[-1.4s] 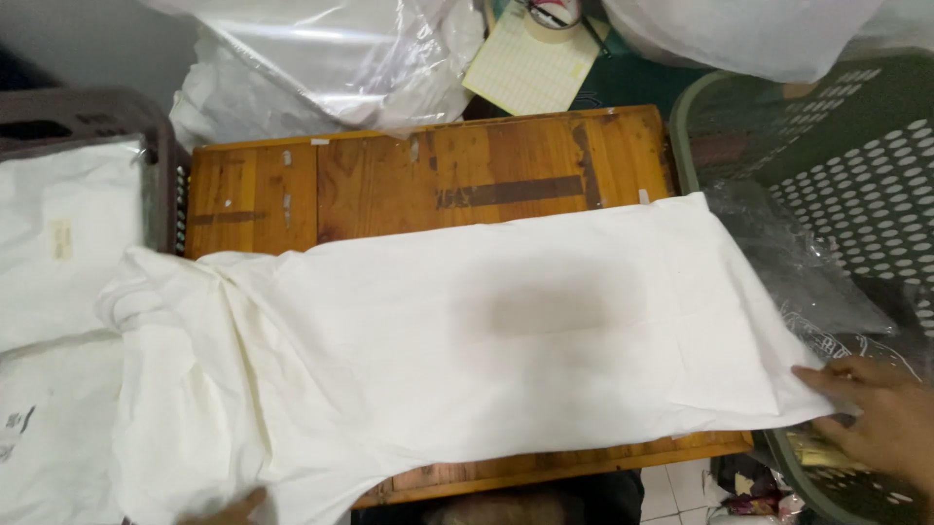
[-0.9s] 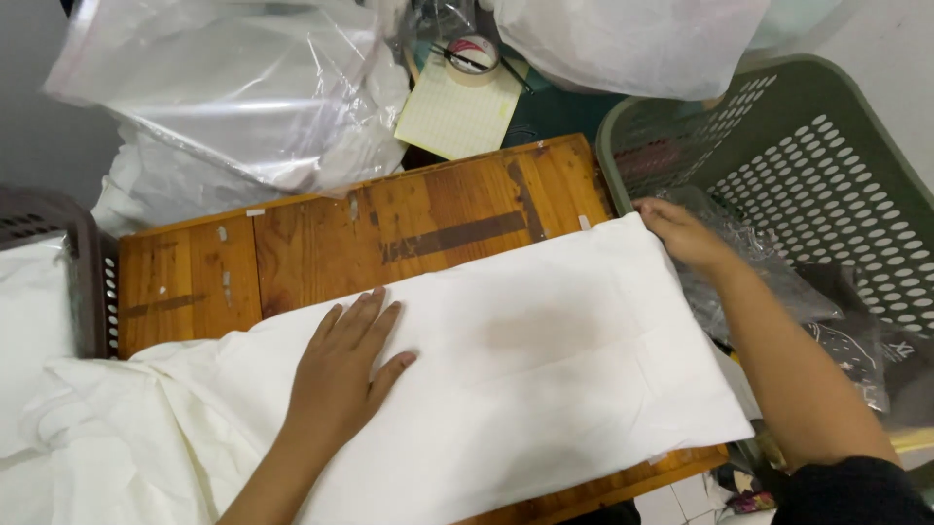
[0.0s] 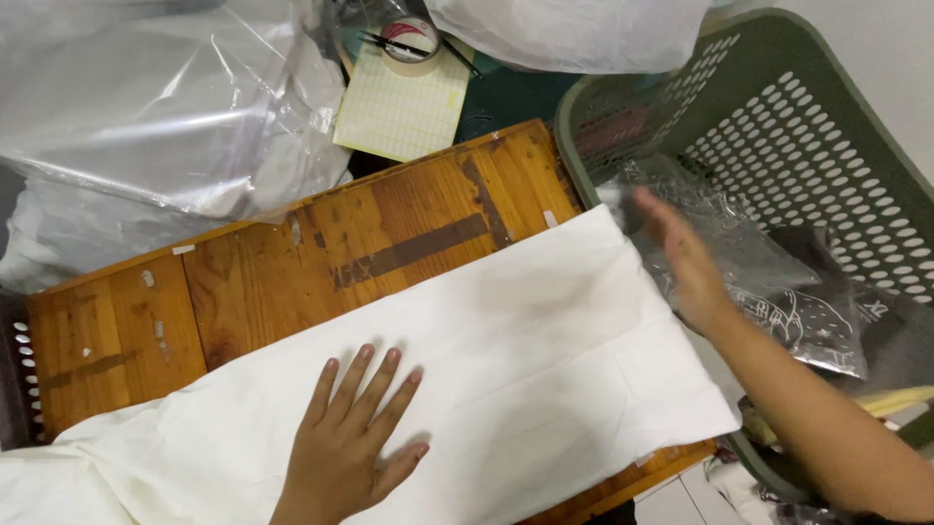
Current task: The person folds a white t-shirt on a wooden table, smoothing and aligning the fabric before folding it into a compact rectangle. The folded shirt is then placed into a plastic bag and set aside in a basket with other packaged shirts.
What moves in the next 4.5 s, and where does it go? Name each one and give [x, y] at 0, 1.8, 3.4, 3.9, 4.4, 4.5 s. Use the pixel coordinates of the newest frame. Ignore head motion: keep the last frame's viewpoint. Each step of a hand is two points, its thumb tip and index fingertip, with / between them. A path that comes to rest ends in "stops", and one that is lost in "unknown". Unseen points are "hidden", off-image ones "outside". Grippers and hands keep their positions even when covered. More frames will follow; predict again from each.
white t-shirt: [387, 401] [402, 421] [391, 428] [350, 446] [302, 493] [328, 486]
left hand: [424, 434]/[410, 367] [79, 467]/[44, 447] [136, 400]/[118, 397] [104, 441]/[103, 382] [26, 398]/[17, 388] [32, 403]/[33, 416]

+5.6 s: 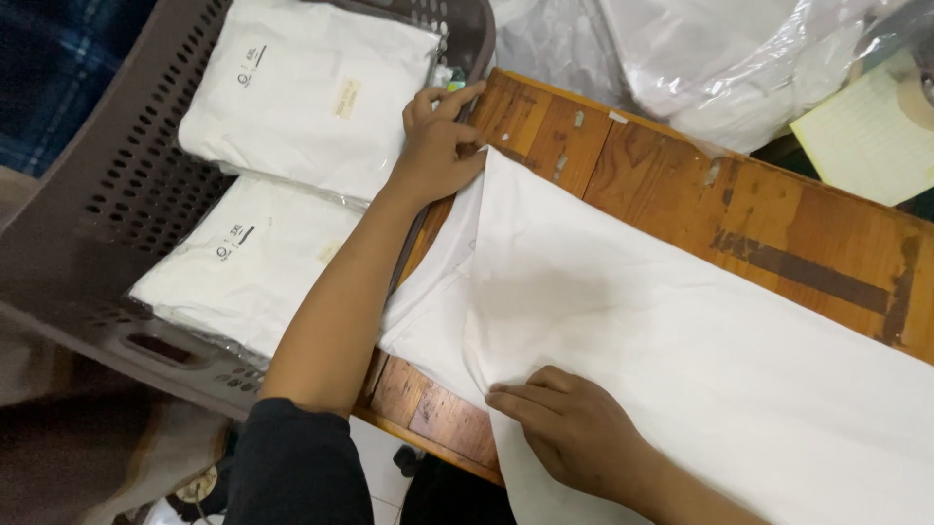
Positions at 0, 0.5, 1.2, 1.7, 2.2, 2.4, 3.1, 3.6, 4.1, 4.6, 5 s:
white t-shirt: [693, 397] [686, 387] [721, 397] [697, 379] [707, 393] [721, 385] [732, 388] [723, 401] [715, 407] [699, 408] [695, 400]
left hand: [485, 151]/[489, 163] [470, 142]/[495, 139] [664, 326]/[681, 272] [615, 254]/[570, 166] [487, 164]/[501, 148] [495, 147]/[489, 146] [513, 139]/[521, 129] [590, 258]/[586, 200] [558, 283]/[559, 235] [509, 302]/[498, 245] [512, 298]/[500, 239]
right hand: [528, 411]/[492, 401] [494, 507]/[469, 489] [646, 335]/[678, 266] [922, 386]/outside [782, 332]/[811, 284] [783, 332]/[805, 286] [783, 332]/[807, 287] [781, 334]/[805, 289] [779, 340]/[813, 292] [769, 340]/[786, 293] [765, 337]/[784, 288]

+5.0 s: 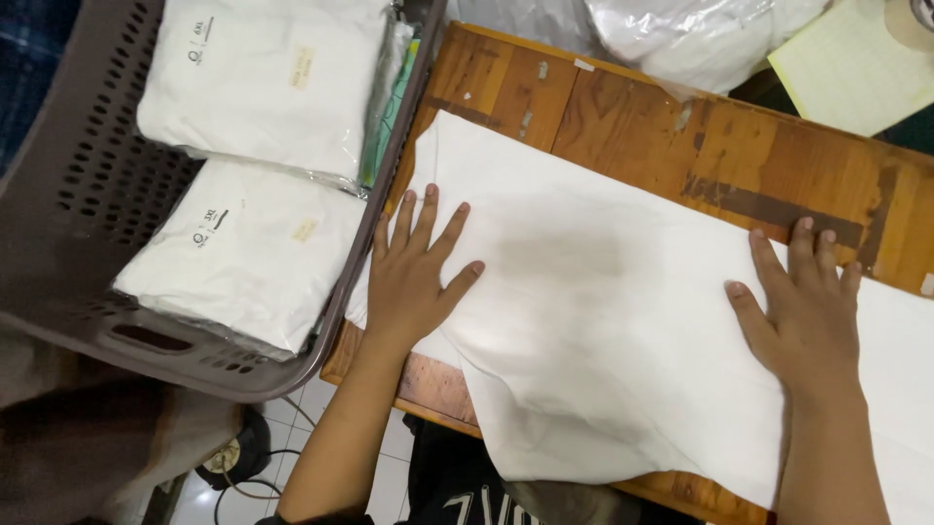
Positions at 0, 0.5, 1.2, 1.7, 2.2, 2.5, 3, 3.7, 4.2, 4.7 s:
white t-shirt: [664, 350] [663, 344] [704, 380] [687, 345] [683, 327] [691, 327] [717, 330] [741, 342] [755, 340] [714, 339]
left hand: [480, 263]/[465, 204] [525, 475]/[537, 425] [530, 459]/[548, 460] [628, 174]/[627, 183] [627, 98]/[629, 94] [524, 198]/[554, 190] [520, 179]/[540, 173] [595, 311]/[602, 291] [581, 326]/[582, 308] [749, 298]/[735, 271]
right hand: [736, 283]/[759, 232] [625, 505]/[644, 467] [702, 465]/[679, 438] outside outside outside outside outside outside outside

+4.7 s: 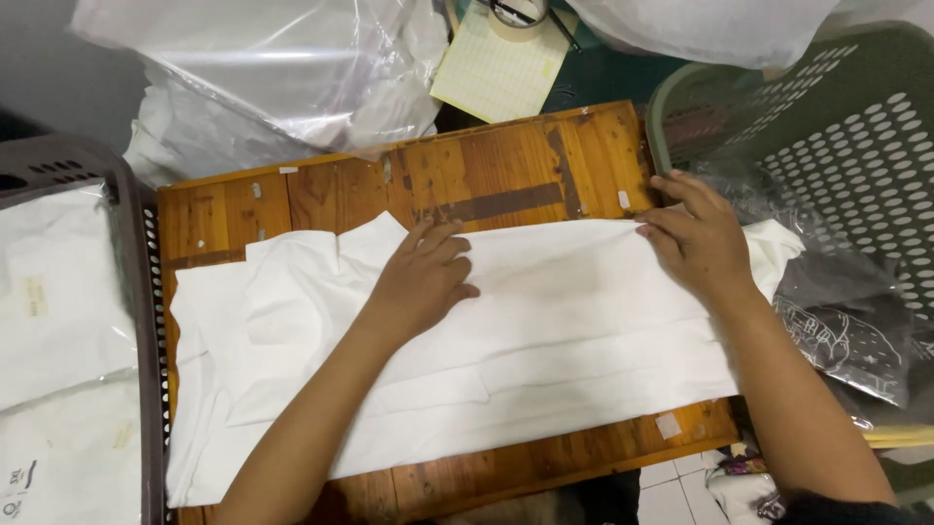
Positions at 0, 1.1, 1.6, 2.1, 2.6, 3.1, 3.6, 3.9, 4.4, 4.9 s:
white t-shirt: [474, 335] [478, 332] [479, 341] [458, 345] [435, 352] [424, 355] [432, 346] [433, 346] [441, 350] [441, 354]
left hand: [476, 291]/[462, 274] [426, 373]/[439, 335] [232, 370]/[248, 362] [220, 426]/[209, 400] [204, 422]/[200, 410] [193, 423]/[189, 422] [194, 414]/[192, 418] [203, 413]/[193, 427] [236, 453]/[175, 426] [247, 464]/[174, 446]
right hand: [640, 224]/[640, 220] [627, 326]/[619, 253] [676, 307]/[632, 288] [532, 309]/[524, 282] [242, 273]/[242, 254] [240, 224]/[262, 203] [263, 232]/[267, 217] [268, 215]/[269, 198] [278, 220]/[274, 190] [268, 228]/[255, 190]

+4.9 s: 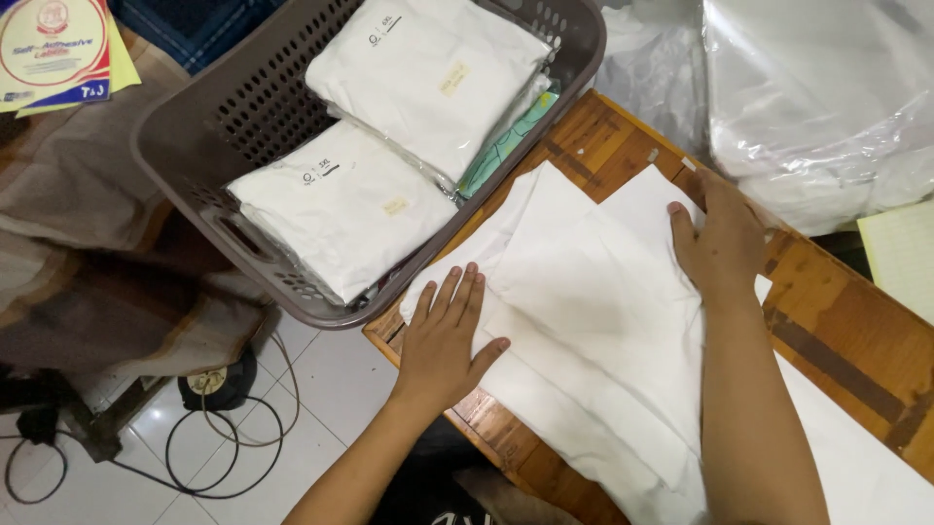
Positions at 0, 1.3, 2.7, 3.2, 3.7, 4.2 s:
left hand: [507, 339]/[481, 275] [673, 237]/[640, 186] [523, 301]/[529, 316] [632, 312]/[638, 267] [621, 314]/[630, 260] [590, 294]/[598, 239]
right hand: [681, 206]/[701, 173] [806, 294]/[821, 299] [721, 447]/[705, 432] [646, 380]/[668, 332] [863, 447]/[900, 417] [862, 454]/[902, 426]

